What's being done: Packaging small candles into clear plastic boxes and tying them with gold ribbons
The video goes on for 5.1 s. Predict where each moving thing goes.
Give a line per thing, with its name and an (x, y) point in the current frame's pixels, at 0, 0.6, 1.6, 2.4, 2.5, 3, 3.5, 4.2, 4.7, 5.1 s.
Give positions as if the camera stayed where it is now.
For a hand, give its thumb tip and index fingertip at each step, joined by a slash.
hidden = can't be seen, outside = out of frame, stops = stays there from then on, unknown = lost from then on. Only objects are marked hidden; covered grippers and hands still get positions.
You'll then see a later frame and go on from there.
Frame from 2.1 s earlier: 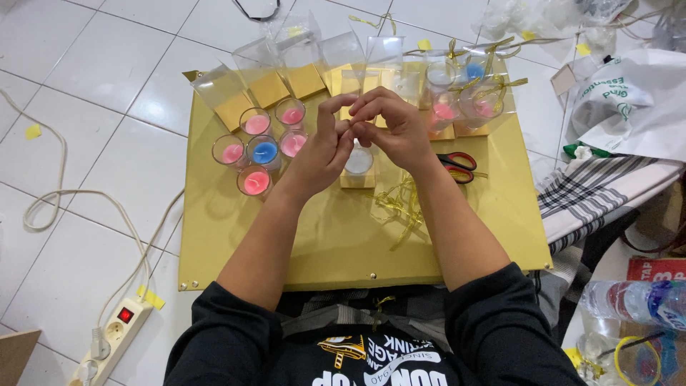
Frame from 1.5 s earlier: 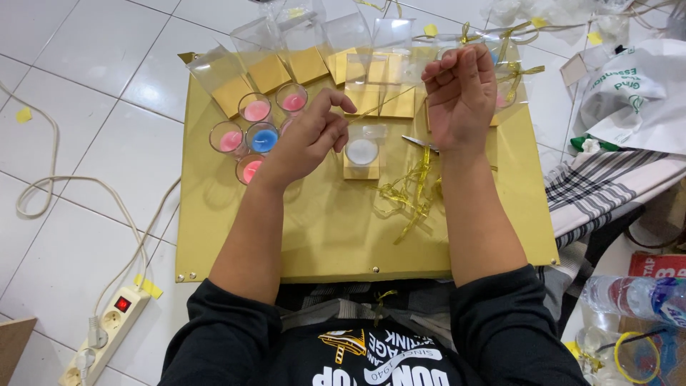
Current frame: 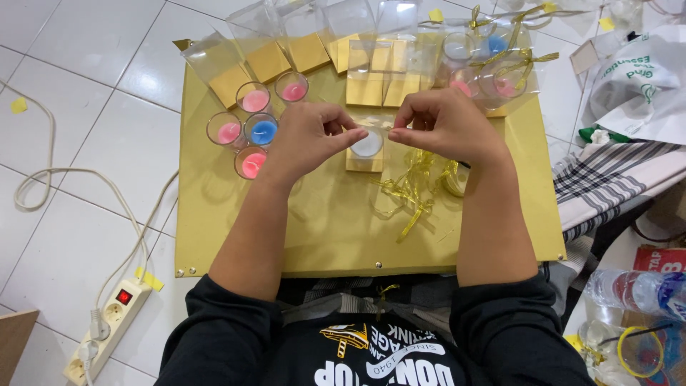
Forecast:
gold ribbon strand: (378, 131) (370, 144) (367, 139) (368, 140) (368, 140) (369, 140) (372, 146) (371, 128) (376, 123) (374, 123)
left hand: (358, 138)/(354, 133) (360, 145)/(349, 147) (357, 141)/(368, 135) (358, 141)/(370, 139) (358, 140)/(367, 139) (360, 141)/(363, 139) (361, 142)/(360, 137) (362, 118)/(366, 114) (357, 123)/(361, 104) (359, 105)/(361, 99)
right hand: (396, 138)/(399, 134) (380, 152)/(385, 151) (374, 148)/(376, 143) (373, 147)/(376, 142) (374, 147)/(376, 142) (373, 147)/(375, 142) (379, 146)/(381, 143) (371, 123)/(368, 119) (391, 102)/(390, 106) (377, 117)/(383, 113)

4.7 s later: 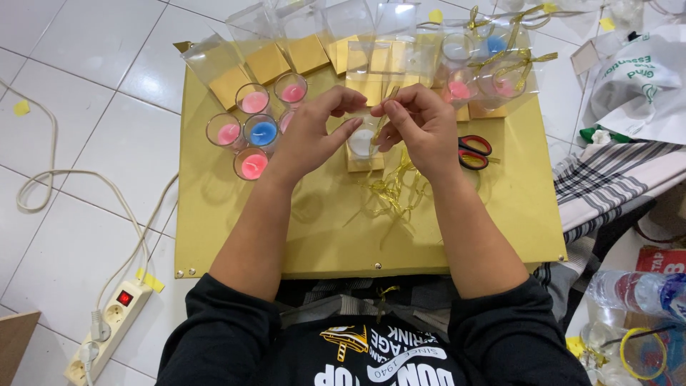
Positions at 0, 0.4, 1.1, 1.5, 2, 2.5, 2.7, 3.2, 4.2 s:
gold ribbon strand: (377, 122) (375, 122) (378, 114) (376, 114) (374, 110) (368, 107) (369, 109) (367, 110) (393, 113)
left hand: (358, 123)/(362, 103) (360, 104)/(362, 98) (364, 109)/(366, 104) (365, 109)/(367, 105) (367, 111)/(367, 107) (355, 96)/(368, 95) (365, 107)/(367, 95) (367, 104)/(367, 96) (377, 153)/(378, 148)
right hand: (392, 101)/(391, 105) (378, 116)/(384, 112) (382, 109)/(390, 114) (377, 114)/(383, 121) (375, 111)/(382, 118) (371, 113)/(376, 117) (367, 114)/(375, 116) (368, 110)/(365, 107) (428, 82)/(417, 82)

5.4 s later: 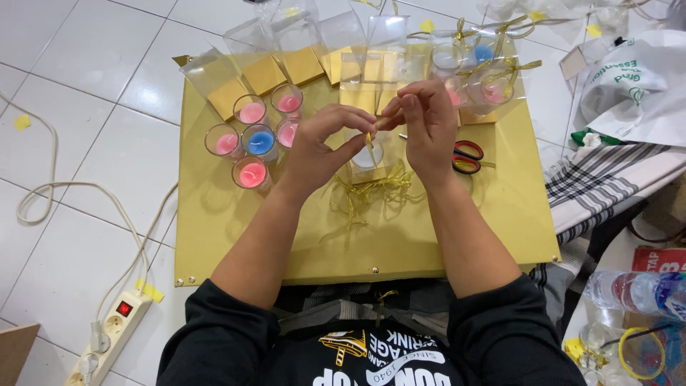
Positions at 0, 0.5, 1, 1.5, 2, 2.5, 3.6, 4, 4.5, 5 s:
gold ribbon strand: (372, 131) (362, 111) (362, 109) (363, 118) (369, 107) (371, 108) (363, 109) (365, 111) (368, 116) (372, 116)
left hand: (371, 139)/(373, 132) (363, 132)/(361, 124) (365, 137)/(366, 127) (372, 144)/(347, 115) (370, 152)/(359, 137) (367, 152)/(357, 139) (371, 115)/(366, 102) (371, 105)/(366, 101) (367, 110)/(360, 105) (364, 111)/(361, 104)
right hand: (410, 94)/(405, 94) (365, 97)/(369, 94) (363, 96)/(364, 91) (363, 106)/(364, 98) (369, 87)/(372, 79) (372, 88)/(376, 78) (371, 101)/(374, 92) (373, 98)/(376, 90) (374, 103)/(378, 93) (376, 90)/(382, 84)

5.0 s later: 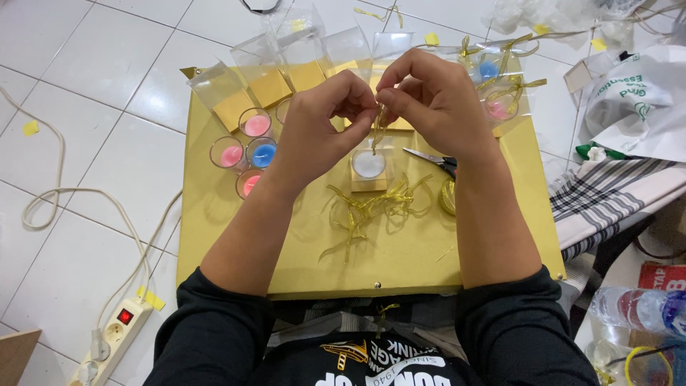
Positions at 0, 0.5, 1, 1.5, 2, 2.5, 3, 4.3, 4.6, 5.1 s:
gold ribbon strand: (378, 123) (379, 125) (378, 126) (375, 126) (373, 125) (373, 119) (374, 124) (371, 137) stops
left hand: (371, 118)/(369, 112) (369, 123)/(366, 116) (370, 116)/(367, 110) (367, 113)/(366, 108) (368, 112)/(363, 105) (349, 118)/(346, 117) (336, 124)/(331, 123) (311, 135)/(309, 130) (334, 138)/(328, 137) (367, 142)/(366, 141)
right hand: (383, 100)/(388, 94) (381, 103)/(382, 94) (380, 108)/(380, 90) (388, 121)/(382, 87) (377, 118)/(381, 111) (393, 110)/(395, 105) (419, 109)/(418, 110) (421, 108)/(425, 108) (385, 145)/(387, 127) (387, 147)/(385, 144)

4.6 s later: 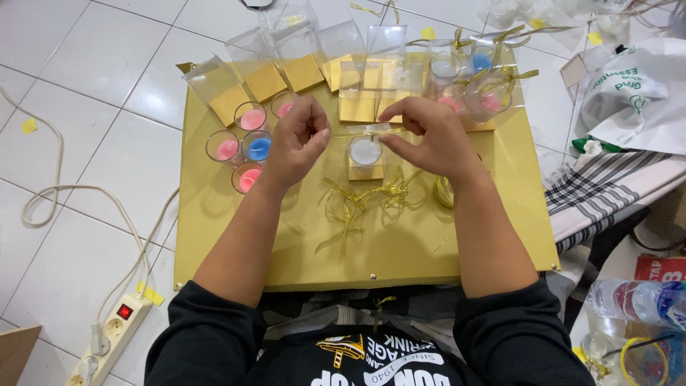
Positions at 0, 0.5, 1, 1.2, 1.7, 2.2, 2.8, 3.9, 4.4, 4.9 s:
left hand: (328, 134)/(322, 132) (362, 137)/(361, 137) (359, 137)/(347, 144) (355, 137)/(343, 145) (351, 135)/(341, 144) (356, 134)/(356, 142) (355, 128)/(354, 143) (356, 131)/(350, 146) (361, 132)/(350, 141) (373, 145)/(363, 148)
right hand: (380, 141)/(383, 122) (383, 143)/(381, 139) (385, 139)/(387, 139) (385, 140)/(387, 140) (388, 142)/(386, 140) (386, 139)/(386, 140) (390, 139)/(392, 140) (392, 133)/(396, 139) (385, 139)/(393, 139) (386, 133)/(394, 139)

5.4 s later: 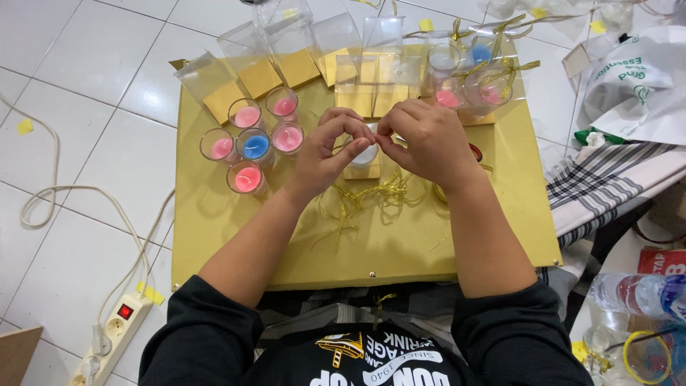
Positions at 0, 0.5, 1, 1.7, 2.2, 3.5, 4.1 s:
left hand: (369, 141)/(363, 148) (373, 151)/(372, 147) (373, 147)/(377, 147) (369, 143)/(380, 147) (372, 138)/(369, 135) (367, 134)/(365, 129) (371, 144)/(367, 137)
right hand: (384, 131)/(392, 135) (387, 133)/(391, 138) (387, 137)/(391, 139) (383, 137)/(389, 139) (378, 135)/(385, 139) (374, 136)/(376, 124) (372, 132)/(369, 127)

